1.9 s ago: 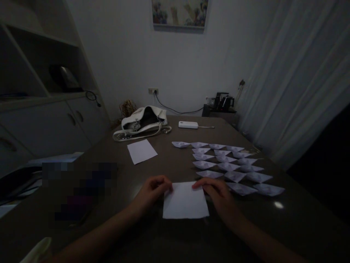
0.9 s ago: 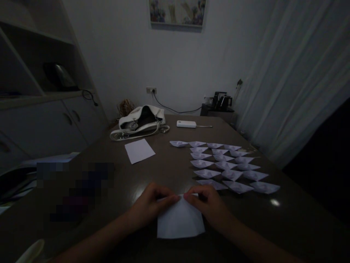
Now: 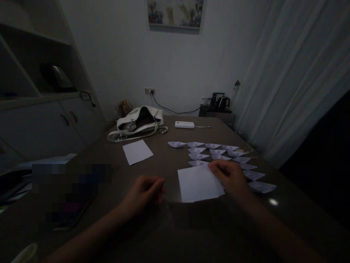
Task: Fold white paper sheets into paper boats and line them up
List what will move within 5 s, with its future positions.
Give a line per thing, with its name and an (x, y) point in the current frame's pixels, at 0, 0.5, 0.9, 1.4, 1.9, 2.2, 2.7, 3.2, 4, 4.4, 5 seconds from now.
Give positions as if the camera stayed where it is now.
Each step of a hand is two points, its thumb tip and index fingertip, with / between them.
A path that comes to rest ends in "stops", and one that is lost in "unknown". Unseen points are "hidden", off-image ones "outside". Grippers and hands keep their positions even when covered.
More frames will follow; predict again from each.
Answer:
white paper sheet: (200, 183) (181, 200) (180, 199) (180, 211) (184, 211) (188, 213) (183, 212) (183, 207) (184, 209) (186, 205) (185, 197)
left hand: (168, 180)/(165, 195) (176, 189)/(174, 203) (175, 189)/(165, 189) (177, 199)/(176, 190) (179, 203)/(178, 196) (175, 201)/(174, 209) (179, 198)/(174, 195) (179, 194)/(177, 207) (181, 198)/(176, 225) (186, 208)/(181, 236) (183, 202)/(175, 224)
right hand: (207, 167)/(207, 174) (188, 186)/(186, 186) (185, 188)/(191, 191) (179, 199)/(187, 199) (180, 192)/(182, 200) (181, 192)/(184, 200) (182, 192)/(180, 203) (183, 191)/(185, 200) (184, 191)/(188, 204) (187, 188)/(192, 202) (190, 181)/(188, 187)

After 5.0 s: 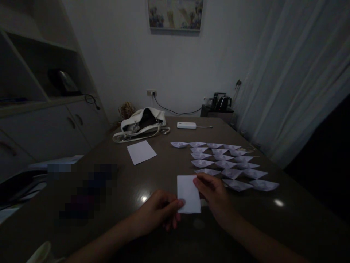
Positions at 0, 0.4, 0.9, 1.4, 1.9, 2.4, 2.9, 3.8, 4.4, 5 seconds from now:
white paper sheet: (189, 194) (188, 191) (177, 201) (180, 204) (181, 205) (180, 205) (179, 208) (177, 214) (178, 215) (175, 215)
left hand: (187, 199)/(179, 220) (186, 198)/(178, 212) (183, 197)/(180, 190) (183, 204)/(183, 192) (183, 198)/(183, 189) (181, 194)/(182, 190) (181, 198)/(180, 189) (168, 207)/(176, 205) (173, 214)/(179, 214) (168, 205)/(175, 210)
right hand: (193, 179)/(191, 185) (191, 179)/(190, 185) (178, 210)/(177, 194) (177, 218)/(185, 198) (178, 215)/(184, 188) (179, 212)/(181, 187) (188, 197)/(180, 199) (186, 207)/(176, 199) (187, 210)/(174, 196) (187, 212)/(173, 197)

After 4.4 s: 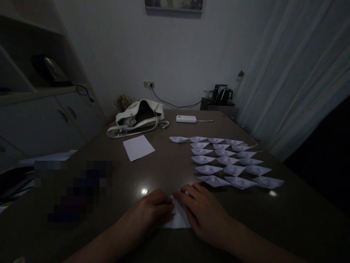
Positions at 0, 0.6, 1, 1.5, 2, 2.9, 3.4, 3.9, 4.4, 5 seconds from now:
white paper sheet: (177, 216) (174, 215) (173, 214) (180, 220) (179, 223) (178, 226) (182, 224) stops
left hand: (173, 214)/(179, 213) (167, 205)/(174, 210) (162, 205)/(170, 202) (169, 238)/(181, 218) (170, 234)/(181, 223) (161, 223)/(184, 222) (161, 222)/(181, 222) (179, 257)/(182, 222) (177, 228)/(185, 226) (172, 219)/(181, 221)
right hand: (187, 209)/(173, 195) (188, 212)/(172, 196) (187, 208)/(175, 194) (185, 204)/(184, 198) (188, 214)/(183, 218) (186, 220)/(180, 223) (184, 206)/(186, 206) (196, 243)/(188, 218) (191, 224)/(187, 226) (187, 213)/(185, 210)

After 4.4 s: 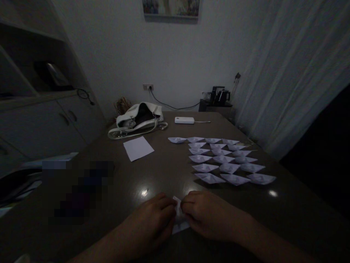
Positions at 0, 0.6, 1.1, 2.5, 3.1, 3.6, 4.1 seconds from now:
white paper sheet: (179, 217) (180, 219) (179, 215) (175, 200) (176, 205) (177, 204) (180, 202)
left hand: (175, 222)/(182, 220) (170, 214)/(179, 216) (172, 217)/(178, 210) (172, 210)/(172, 211) (170, 204)/(169, 207) (165, 198)/(166, 205) (167, 197)/(166, 210)
right hand: (188, 218)/(184, 220) (185, 208)/(183, 206) (185, 219)/(183, 205) (184, 205)/(178, 210) (179, 199)/(180, 205) (180, 193)/(190, 198) (187, 185)/(192, 194)

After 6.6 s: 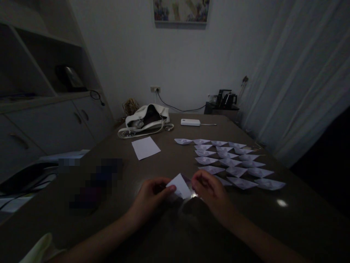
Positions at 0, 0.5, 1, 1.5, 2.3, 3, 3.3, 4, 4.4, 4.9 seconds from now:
white paper sheet: (179, 188) (180, 195) (180, 211) (179, 190) (179, 201) (184, 211) (185, 213) (177, 197) (176, 203) (179, 196)
left hand: (178, 186)/(178, 188) (181, 198)/(176, 185) (177, 202)/(178, 204) (182, 200)/(179, 190) (180, 194)/(179, 191) (181, 204)/(180, 207) (182, 203)/(181, 202) (176, 188)/(178, 179) (183, 193)/(178, 199) (180, 188)/(175, 182)
right hand: (190, 183)/(191, 185) (185, 196)/(182, 198) (182, 201)/(185, 210) (189, 196)/(182, 198) (186, 204)/(181, 196) (184, 202)/(186, 205) (186, 203)/(184, 202) (183, 191)/(183, 187) (180, 199)/(187, 199) (182, 192)/(185, 203)

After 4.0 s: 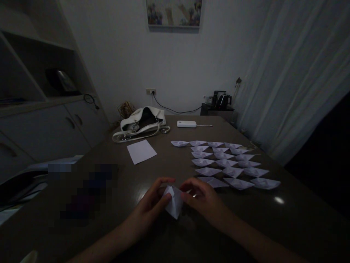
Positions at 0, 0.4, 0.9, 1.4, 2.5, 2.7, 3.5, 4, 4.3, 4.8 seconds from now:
white paper sheet: (174, 202) (173, 208) (176, 201) (181, 201) (170, 201) (170, 202) (169, 207) (172, 209) (173, 202) (177, 206)
left hand: (172, 193)/(174, 183) (179, 198)/(175, 204) (176, 192)/(171, 186) (179, 197)/(175, 209) (173, 190)/(173, 201) (171, 189)/(173, 201) (173, 191)/(174, 209) (175, 194)/(174, 209) (176, 191)/(177, 202) (181, 198)/(178, 206)
right hand: (179, 195)/(179, 191) (177, 204)/(184, 204) (178, 196)/(182, 207) (180, 192)/(176, 193) (177, 204)/(180, 198) (177, 205)/(179, 199) (178, 212)/(178, 203) (175, 217)/(181, 217) (177, 198)/(187, 193) (173, 203)/(179, 208)

